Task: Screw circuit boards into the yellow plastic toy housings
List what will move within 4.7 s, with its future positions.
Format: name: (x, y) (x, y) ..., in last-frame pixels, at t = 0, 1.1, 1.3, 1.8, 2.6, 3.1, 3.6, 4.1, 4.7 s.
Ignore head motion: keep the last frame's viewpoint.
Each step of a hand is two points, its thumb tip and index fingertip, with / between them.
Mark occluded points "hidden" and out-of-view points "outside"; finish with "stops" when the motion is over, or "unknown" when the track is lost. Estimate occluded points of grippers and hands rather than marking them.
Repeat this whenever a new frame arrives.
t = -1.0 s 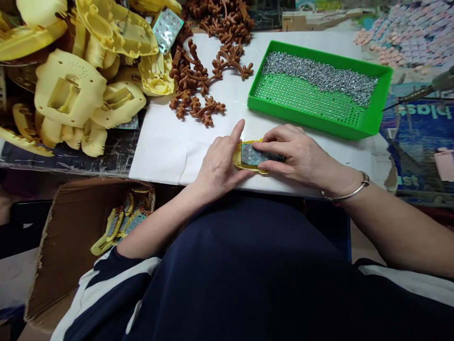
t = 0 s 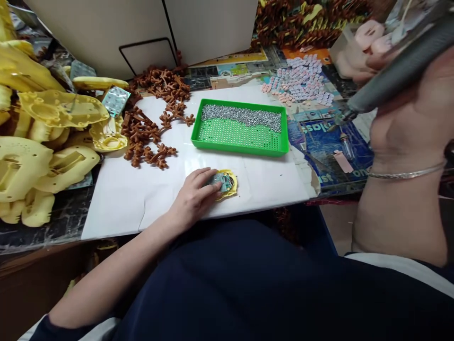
yellow toy housing with circuit board: (221, 185) (231, 180) (231, 179) (229, 180) (227, 180) (227, 180) (228, 181) (228, 180) (231, 177)
grey electric screwdriver: (404, 68) (341, 56) (341, 56) (331, 73) (286, 101) (277, 104) (328, 73) (350, 51) (342, 56)
left hand: (217, 191)/(222, 186) (228, 186)/(232, 182) (228, 186)/(232, 181) (230, 185)/(231, 182) (230, 186)/(232, 184) (230, 186)/(233, 183) (230, 187)/(232, 183) (216, 190)/(221, 180) (221, 186)/(223, 178)
right hand: outside/(406, 30) (288, 77)/(294, 60) (288, 76)/(291, 60) (286, 80)/(309, 57) (233, 131)/(249, 108) (227, 134)/(241, 113) (262, 103)/(278, 78) (288, 86)/(299, 74) (287, 84)/(303, 71)

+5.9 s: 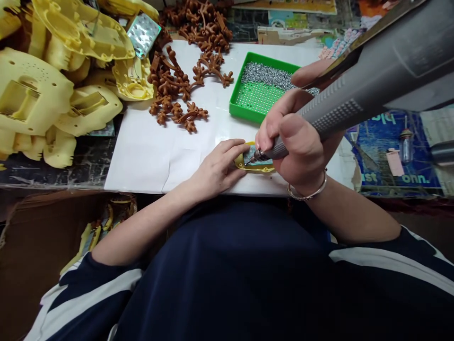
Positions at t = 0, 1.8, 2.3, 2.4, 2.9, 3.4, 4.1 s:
yellow toy housing with circuit board: (255, 159) (220, 163) (220, 163) (220, 163) (225, 161) (228, 159) (229, 159)
brown plastic antler piece: hidden hidden (182, 86) (185, 76) (254, 138) (252, 150) (249, 149)
left hand: (244, 168)/(253, 149) (194, 128)/(194, 121) (183, 85)/(180, 92) (188, 74)/(183, 90) (238, 154)/(232, 140) (234, 166)/(229, 162) (234, 166)/(230, 162)

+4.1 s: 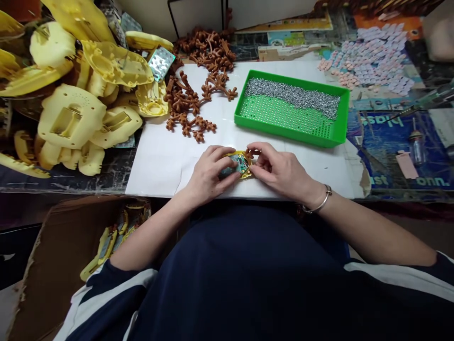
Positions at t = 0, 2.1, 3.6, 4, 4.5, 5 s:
yellow toy housing with circuit board: (235, 166) (112, 225) hidden hidden hidden hidden
yellow toy housing shell: hidden hidden hidden outside (241, 140) (207, 153)
green and brown circuit board: hidden hidden hidden (150, 91) (243, 175) (228, 173)
small round black speaker: hidden hidden hidden hidden (270, 165) (242, 154)
left hand: (240, 172)/(236, 169) (100, 202)/(95, 202) unknown
right hand: (251, 166)/(244, 150) (248, 156)/(247, 158) (250, 155)/(247, 160) (250, 127)/(243, 120) (272, 164)/(265, 160) (244, 159)/(236, 151)

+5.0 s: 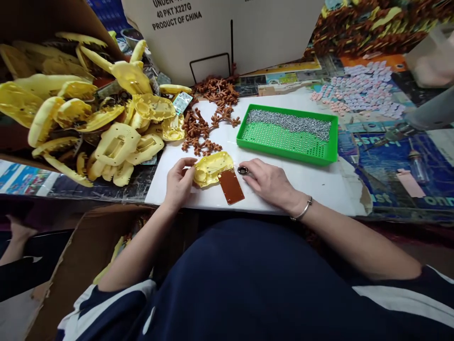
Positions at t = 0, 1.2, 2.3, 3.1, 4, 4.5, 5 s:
yellow toy housing shell: (213, 169) (223, 179) (220, 190) (220, 188) (224, 189) (224, 185) (232, 181)
green and brown circuit board: (231, 187) (211, 173) (214, 169) (213, 170) (232, 169) (244, 178) (248, 170)
small round black speaker: (243, 170) (238, 166) (233, 192) (234, 189) (230, 187) hidden hidden
left hand: (196, 168)/(197, 164) (208, 175)/(209, 173) (208, 175)/(207, 177) (207, 178)/(206, 179) (232, 184)/(224, 177) (229, 191)/(233, 193) (236, 182)/(234, 190)
right hand: (245, 175)/(238, 168) (236, 162)/(236, 165) (233, 190)/(232, 193) (235, 186)/(235, 190) (233, 171)/(233, 173) (245, 182)/(251, 187) (249, 173)/(248, 173)

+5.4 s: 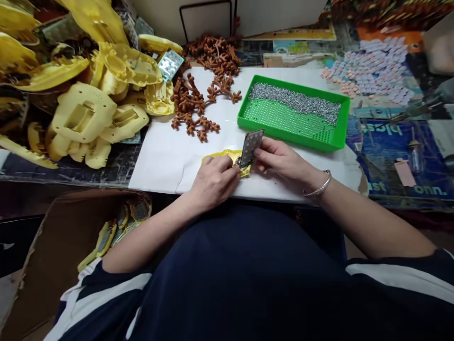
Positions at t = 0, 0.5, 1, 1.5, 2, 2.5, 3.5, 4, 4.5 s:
yellow toy housing shell: (228, 162) (235, 164) (235, 165) (236, 165) (236, 165) (237, 166) (233, 169) (229, 169) (228, 168)
green and brown circuit board: (250, 149) (249, 141) (244, 146) (241, 148) (240, 149) (238, 150) (235, 167) stops
left hand: (240, 173)/(236, 173) (238, 167)/(237, 170) (238, 166)/(236, 170) (238, 171)/(237, 173) (238, 171)/(237, 172) (239, 171)/(236, 173) (232, 182)/(218, 142) stops
right hand: (248, 152)/(249, 153) (246, 142)/(253, 151) (240, 149)/(247, 154) (240, 152)/(243, 157) (237, 154)/(246, 159) (239, 152)/(241, 157) (235, 161)/(230, 163) (235, 175)/(228, 163) (236, 176)/(230, 162)

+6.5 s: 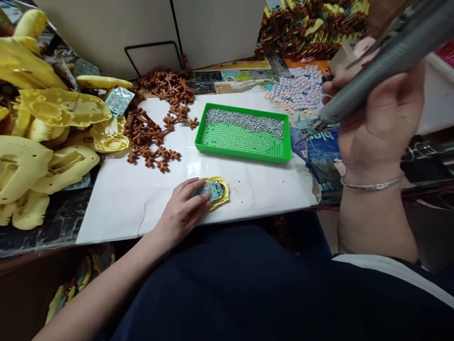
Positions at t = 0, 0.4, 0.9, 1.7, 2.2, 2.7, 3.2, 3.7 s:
grey electric screwdriver: (387, 62) (369, 46) (356, 58) (321, 105) (296, 122) (313, 100) (371, 53) (359, 60)
yellow toy housing shell: (211, 193) (237, 189) (236, 188) (234, 188) (234, 188) (235, 189) (234, 188) (237, 186)
green and brown circuit board: (209, 192) (235, 188) (235, 187) (233, 187) (233, 188) (234, 188) (232, 187) (236, 185)
left hand: (208, 200)/(212, 196) (233, 196)/(236, 193) (232, 196)/(235, 193) (231, 197)/(234, 196) (230, 196)/(233, 196) (231, 196)/(234, 196) (221, 198)/(225, 191) (226, 195)/(229, 187)
right hand: (365, 81)/(349, 60) (303, 85)/(311, 72) (294, 94)/(302, 86) (279, 100)/(291, 103) (249, 142)/(257, 137) (252, 143)/(261, 117) (299, 93)/(306, 72) (295, 98)/(298, 90)

